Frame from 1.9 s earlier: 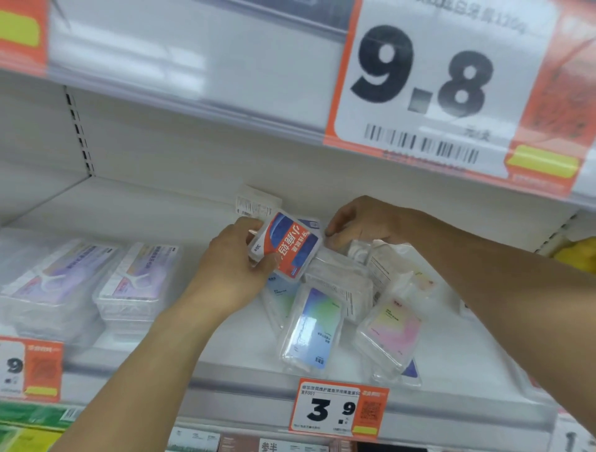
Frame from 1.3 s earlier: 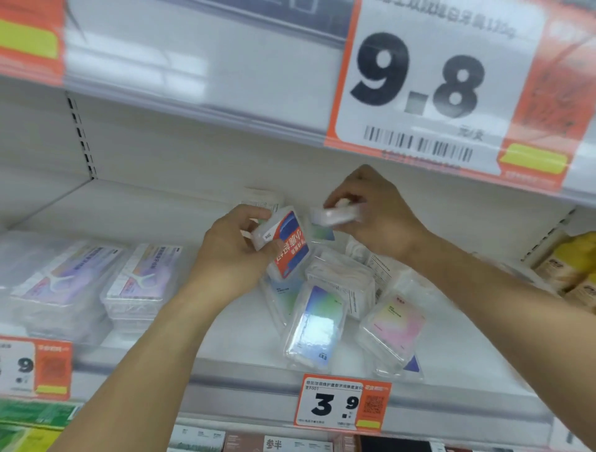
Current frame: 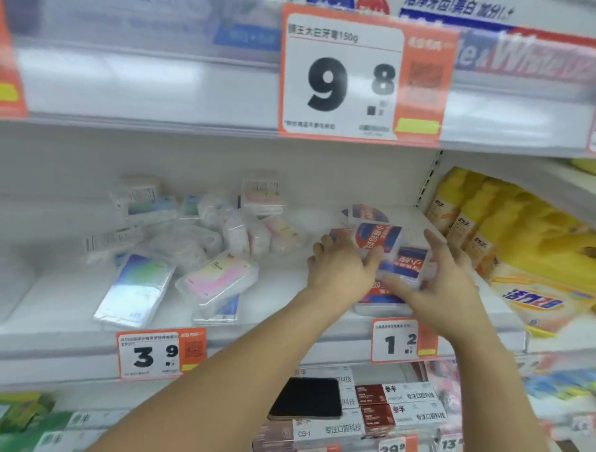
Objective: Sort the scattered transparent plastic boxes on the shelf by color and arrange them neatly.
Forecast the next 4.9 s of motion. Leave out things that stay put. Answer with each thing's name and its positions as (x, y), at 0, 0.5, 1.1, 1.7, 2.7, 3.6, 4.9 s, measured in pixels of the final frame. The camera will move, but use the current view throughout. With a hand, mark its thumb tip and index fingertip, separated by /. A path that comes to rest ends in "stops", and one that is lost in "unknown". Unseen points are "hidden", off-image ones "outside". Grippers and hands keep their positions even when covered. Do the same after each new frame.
red and blue floss box: (376, 238) (362, 239) stops
red and blue floss box: (406, 264) (419, 259) stops
red and blue floss box: hidden hidden hidden hidden hidden (209, 199) (259, 167)
clear box with pink label: (218, 279) (222, 267) (227, 253) (168, 279) (185, 289) stops
clear box with blue-green label: (134, 290) (134, 290) (118, 285) (120, 290) (115, 293) stops
clear box with pink label: (263, 196) (263, 196) (263, 196) (263, 196) (234, 181) (184, 213) (184, 213)
left hand: (375, 247)/(344, 237) (254, 261)/(257, 236) (138, 271)/(132, 223) (131, 238)/(141, 226) (142, 237)/(146, 219) (140, 235)/(151, 219) (166, 236)/(174, 210)
right hand: (379, 273)/(422, 230) (262, 248)/(273, 216) (197, 263)/(235, 226) (134, 284)/(161, 240) (220, 181)/(242, 155) (291, 196)/(305, 181) (263, 165)/(274, 154)

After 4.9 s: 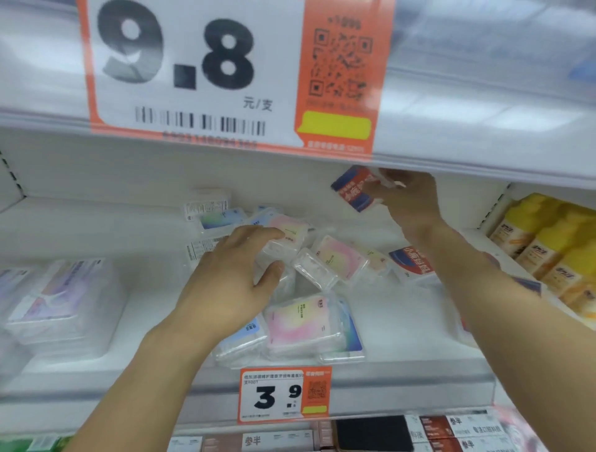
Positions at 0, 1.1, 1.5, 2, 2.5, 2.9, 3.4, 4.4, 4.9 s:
red and blue floss box: (412, 263) (447, 258) (471, 265) (460, 263) (460, 263) (460, 263) (460, 263) hidden hidden
red and blue floss box: (359, 187) (533, 265) (565, 274) (531, 261) (528, 262) (528, 262) (528, 262) hidden hidden
purple-label floss box pack: outside outside outside outside outside outside outside (3, 326) (16, 301)
left hand: (280, 261)/(285, 232) (459, 267)/(456, 245) (491, 284)/(476, 254) (506, 328)/(490, 281) (511, 307)/(498, 288) (323, 321)/(301, 282) (252, 308)/(236, 248) outside (7, 293)/outside
right hand: (363, 186)/(373, 175) (535, 284)/(542, 259) (567, 278)/(566, 259) (552, 251)/(543, 248) (564, 247)/(559, 242) (316, 401)/(320, 337) (290, 297)/(296, 255) (20, 360)/(10, 277) (83, 332)/(55, 261)

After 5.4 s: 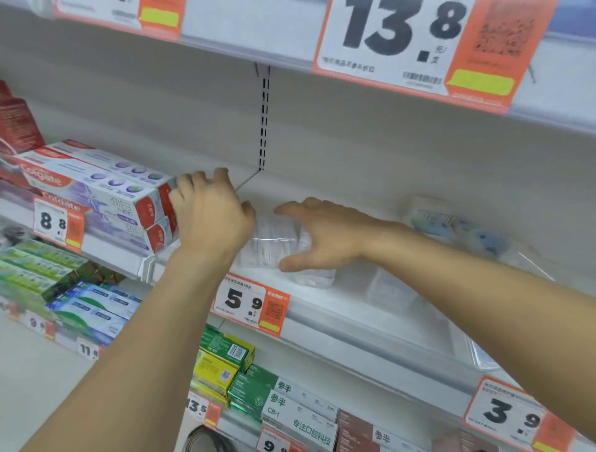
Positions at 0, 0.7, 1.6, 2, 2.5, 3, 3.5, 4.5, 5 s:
purple-label floss box pack: (393, 287) (393, 287) (393, 287) (393, 287) (393, 287) (428, 292) (441, 252) (341, 245) (341, 241)
purple-label floss box pack: (315, 270) (315, 270) (315, 270) (315, 270) (315, 270) (368, 264) (367, 216) (280, 203) (278, 209)
purple-label floss box pack: (270, 242) (307, 228) (302, 250) (299, 271) (304, 268) stops
purple-label floss box pack: (222, 212) (246, 219) (238, 244) (239, 252) (239, 253) (249, 248) stops
left hand: (240, 203)/(221, 178) (256, 230)/(235, 201) (244, 248)/(245, 213) (251, 241)/(250, 231) (252, 244)/(254, 226) (403, 225)/(383, 199) (376, 174)/(358, 170) (270, 186)/(259, 203) (262, 203)/(245, 210)
right hand: (282, 263)/(274, 202) (304, 238)/(303, 188) (266, 208)/(304, 230) (264, 242)/(309, 259) (285, 220)/(290, 227) (407, 322)/(409, 263) (427, 289)/(435, 194) (273, 201)/(291, 167) (334, 225)/(344, 208)

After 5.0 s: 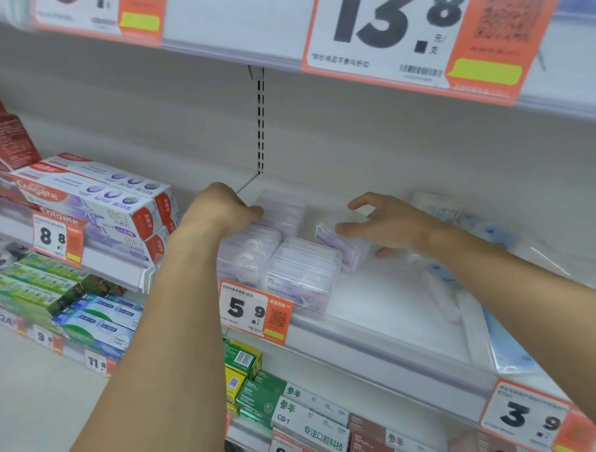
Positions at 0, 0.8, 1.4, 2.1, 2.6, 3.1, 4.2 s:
clear box with pink label: hidden hidden hidden hidden hidden (591, 353) outside
clear box with blue-green label: (508, 347) (508, 347) (508, 347) hidden hidden (531, 343) (517, 325)
purple-label floss box pack: (343, 242) (325, 236) stops
purple-label floss box pack: (277, 212) (271, 215) (274, 220) (274, 219) (273, 218) (265, 219) (265, 219)
purple-label floss box pack: (302, 272) (302, 272) (313, 277) (308, 276) (306, 274) stops
purple-label floss box pack: (246, 253) (246, 253) (247, 260) (243, 260) (241, 255) (231, 250) (231, 250)
left hand: (261, 208)/(244, 216) (267, 211)/(250, 216) (268, 212)/(250, 215) (268, 215)/(247, 211) (266, 211)/(240, 208) (565, 333)/(540, 291) (536, 325)/(562, 287)
right hand: (335, 226)/(345, 208) (281, 218)/(289, 201) (330, 274)/(337, 220) (326, 278)/(332, 224) (339, 259)/(345, 204) outside outside

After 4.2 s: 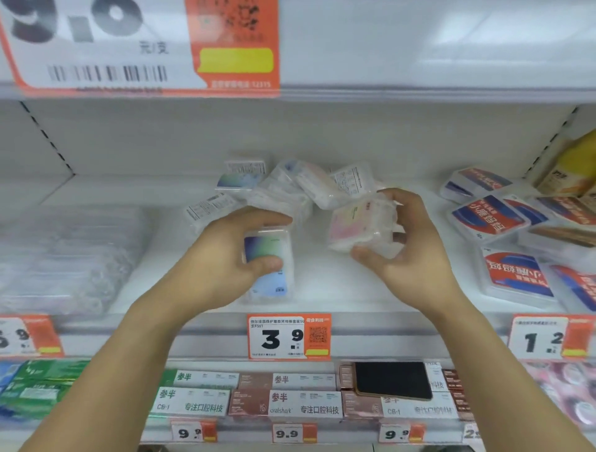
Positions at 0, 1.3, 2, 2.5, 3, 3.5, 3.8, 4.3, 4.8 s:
clear box with pink label: (361, 225) (321, 238) (321, 238) (321, 238) (321, 238) (352, 240) (400, 239) (413, 244) (416, 251)
clear box with blue-green label: (269, 263) (262, 246) (261, 272) (245, 287) stops
clear box with blue-green label: hidden (364, 223) (325, 257) (303, 285) stops
clear box with pink label: (319, 185) (319, 185) (319, 185) (319, 185) (319, 185) (319, 185) (351, 189) (347, 234) (350, 251)
left hand: (278, 258)/(290, 219) (272, 247)/(249, 219) (269, 291)/(259, 248) (255, 265)/(265, 268) (231, 239)/(258, 245) (326, 163)/(318, 169) (352, 192)/(338, 166) (377, 212)/(354, 209) (359, 242)/(374, 229)
right hand: (352, 249)/(378, 196) (360, 228)/(385, 211) (318, 284)/(331, 247) (297, 295)/(296, 273) (381, 192)/(352, 212) (339, 265)/(354, 225) (400, 238)/(412, 210) (402, 241)/(418, 233) (417, 228)/(421, 216)

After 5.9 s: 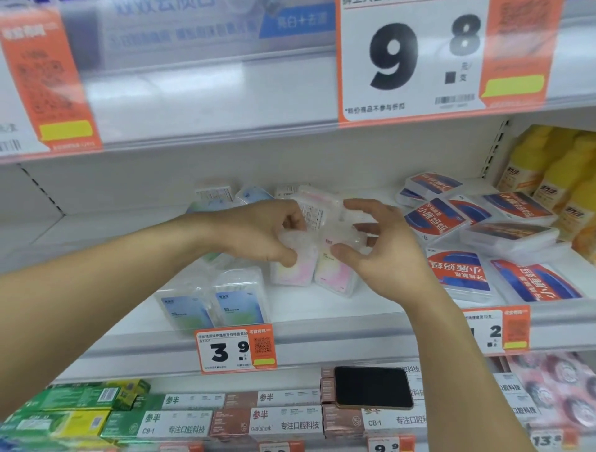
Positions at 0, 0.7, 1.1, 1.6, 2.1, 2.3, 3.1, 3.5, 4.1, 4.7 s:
clear box with pink label: (339, 261) (342, 278) (343, 291) stops
clear box with pink label: (294, 259) (289, 289) (288, 295) stops
clear box with pink label: (312, 214) (312, 214) (312, 214) (312, 214) (303, 211) (306, 206) (293, 218) (286, 221) (296, 193) (281, 245)
clear box with pink label: (321, 199) (321, 199) (321, 199) (321, 199) (314, 199) (312, 190) (317, 201) (349, 205) (339, 217) (329, 244)
left hand: (296, 262)/(305, 236) (296, 285)/(306, 277) (293, 290)/(304, 285) (287, 209)/(280, 226) (265, 239)/(268, 202) (285, 202)/(271, 203) (293, 222)/(296, 183) (282, 216)/(294, 188) (297, 181)/(296, 189) (304, 230)/(299, 230)
right hand: (335, 246)/(342, 208) (334, 254)/(336, 257) (333, 264)/(335, 276) (342, 216)/(337, 235) (311, 234)/(312, 186) (317, 224)/(311, 178) (315, 206)/(318, 185) (347, 202)/(349, 181) (335, 211)/(336, 189) (320, 241)/(322, 231)

